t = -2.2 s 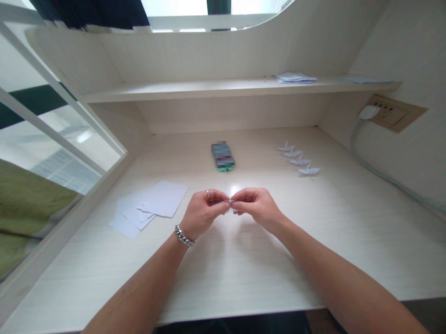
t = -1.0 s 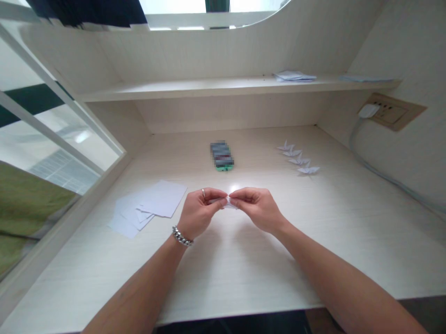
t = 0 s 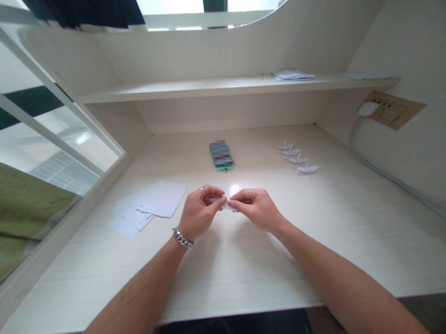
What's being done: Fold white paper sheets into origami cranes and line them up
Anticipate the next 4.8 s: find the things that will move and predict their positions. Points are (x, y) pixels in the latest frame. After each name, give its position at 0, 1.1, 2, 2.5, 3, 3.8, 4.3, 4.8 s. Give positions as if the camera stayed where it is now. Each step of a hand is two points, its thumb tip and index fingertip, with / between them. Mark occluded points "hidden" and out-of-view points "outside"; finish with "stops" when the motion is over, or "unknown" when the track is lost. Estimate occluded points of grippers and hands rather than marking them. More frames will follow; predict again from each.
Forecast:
partly folded white paper crane: (227, 205) (228, 206) (228, 201) (229, 206) (228, 202) (230, 218) (231, 207) (228, 206)
left hand: (229, 199)/(224, 196) (230, 199)/(225, 194) (226, 195)/(224, 200) (229, 200)/(227, 205) (224, 196)/(223, 200) (224, 215)/(225, 222) (218, 207)/(219, 213) (226, 198)/(225, 203)
right hand: (229, 203)/(228, 206) (229, 201)/(232, 211) (234, 198)/(232, 201) (231, 203)/(232, 207) (237, 200)/(235, 202) (236, 212)/(234, 217) (239, 202)/(238, 208) (232, 203)/(233, 211)

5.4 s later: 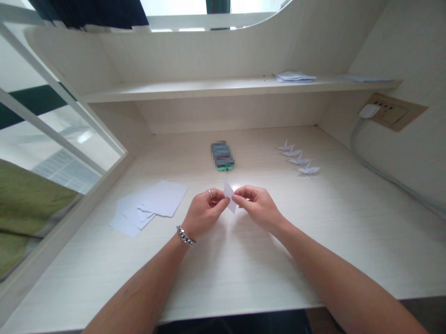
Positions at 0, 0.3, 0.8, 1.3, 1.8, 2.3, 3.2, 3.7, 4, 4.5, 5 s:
partly folded white paper crane: (230, 197) (230, 197) (230, 196) (230, 195) (231, 194) (231, 194) (230, 192) (237, 187) (236, 189) (234, 189) (232, 195)
left hand: (230, 200)/(228, 203) (231, 200)/(229, 203) (230, 198)/(228, 202) (231, 200)/(231, 202) (230, 197)/(226, 198) (230, 198)/(226, 197) (229, 198)/(230, 197) (232, 201)/(242, 198) (232, 198)/(231, 195) (232, 198)/(232, 195) (230, 195)/(227, 199)
right hand: (233, 197)/(231, 199) (232, 197)/(232, 201) (234, 196)/(233, 195) (232, 197)/(235, 198) (230, 197)/(234, 197) (231, 197)/(233, 197) (232, 198)/(226, 195) (235, 191)/(234, 190) (237, 189)/(238, 192) (234, 192)/(233, 192) (232, 194)/(232, 196)

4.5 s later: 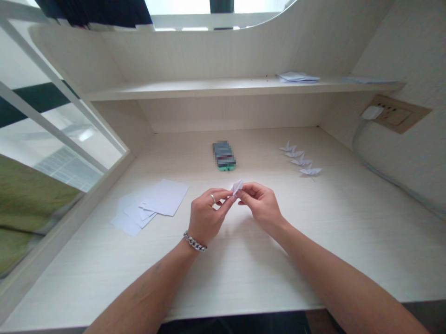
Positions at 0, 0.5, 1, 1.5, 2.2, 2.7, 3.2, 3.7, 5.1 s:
partly folded white paper crane: (236, 189) (234, 195) (234, 199) (234, 200) (236, 204) (237, 206) (238, 208) (237, 211) (231, 198)
left hand: (234, 198)/(235, 195) (232, 195)/(230, 199) (235, 199)/(234, 201) (237, 198)/(234, 200) (239, 202)/(236, 204) (241, 204)/(238, 206) (242, 205)/(237, 209) (241, 206)/(237, 210) (235, 198)/(230, 192)
right hand: (236, 192)/(235, 192) (235, 194)/(234, 196) (234, 196)/(233, 201) (234, 195)/(233, 199) (236, 191)/(237, 195) (238, 191)/(240, 192) (235, 197)/(240, 191) (237, 194)/(242, 191) (233, 198)/(234, 202)

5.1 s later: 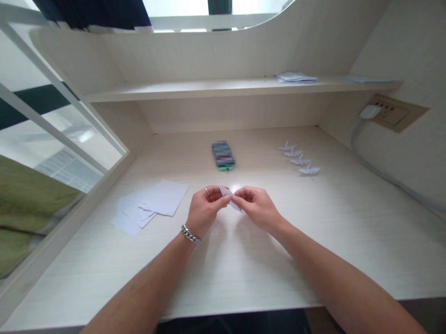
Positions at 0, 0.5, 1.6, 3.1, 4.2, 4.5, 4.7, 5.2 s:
left hand: (234, 198)/(229, 192) (220, 183)/(222, 189) (235, 199)/(231, 196) (233, 200)/(230, 197) (234, 200)/(226, 195) (234, 200)/(224, 195) stops
right hand: (231, 198)/(233, 202) (230, 202)/(232, 203) (233, 198)/(235, 194) (233, 199)/(237, 195) (232, 199)/(245, 195) (232, 199)/(239, 192) stops

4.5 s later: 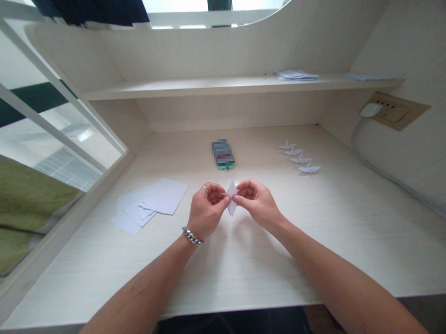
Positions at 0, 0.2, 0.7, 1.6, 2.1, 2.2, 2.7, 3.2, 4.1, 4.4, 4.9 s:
left hand: (234, 198)/(224, 193) (234, 197)/(223, 193) (233, 195)/(222, 191) (233, 196)/(229, 189) (234, 199)/(232, 196) (235, 200)/(233, 197) (233, 202)/(232, 199) (234, 198)/(233, 195) (234, 201)/(231, 204) (238, 198)/(235, 200) (238, 200)/(235, 202)
right hand: (232, 198)/(239, 190) (232, 196)/(240, 189) (233, 194)/(239, 187) (232, 195)/(228, 192) (233, 198)/(231, 196) (234, 198)/(232, 195) (236, 198)/(234, 196) (234, 197)/(234, 192) (231, 200)/(233, 202) (234, 192)/(235, 196) (234, 195)/(234, 198)

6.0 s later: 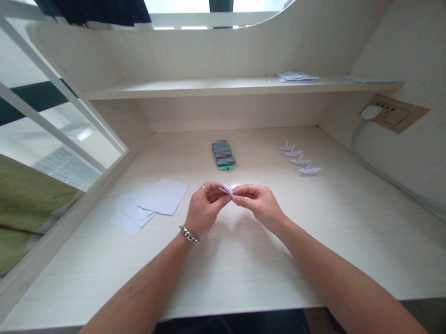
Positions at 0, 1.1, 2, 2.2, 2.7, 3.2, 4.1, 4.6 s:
partly folded white paper crane: (228, 191) (232, 191) (232, 192) (234, 194) (234, 195) (235, 202) (228, 200) (228, 198)
right hand: (232, 199)/(232, 195) (234, 193)/(234, 194) (232, 196)/(235, 193) (234, 194)/(239, 193) (234, 197)/(242, 192) (234, 195)/(242, 191) (229, 200)/(232, 205) (230, 199)/(230, 200)

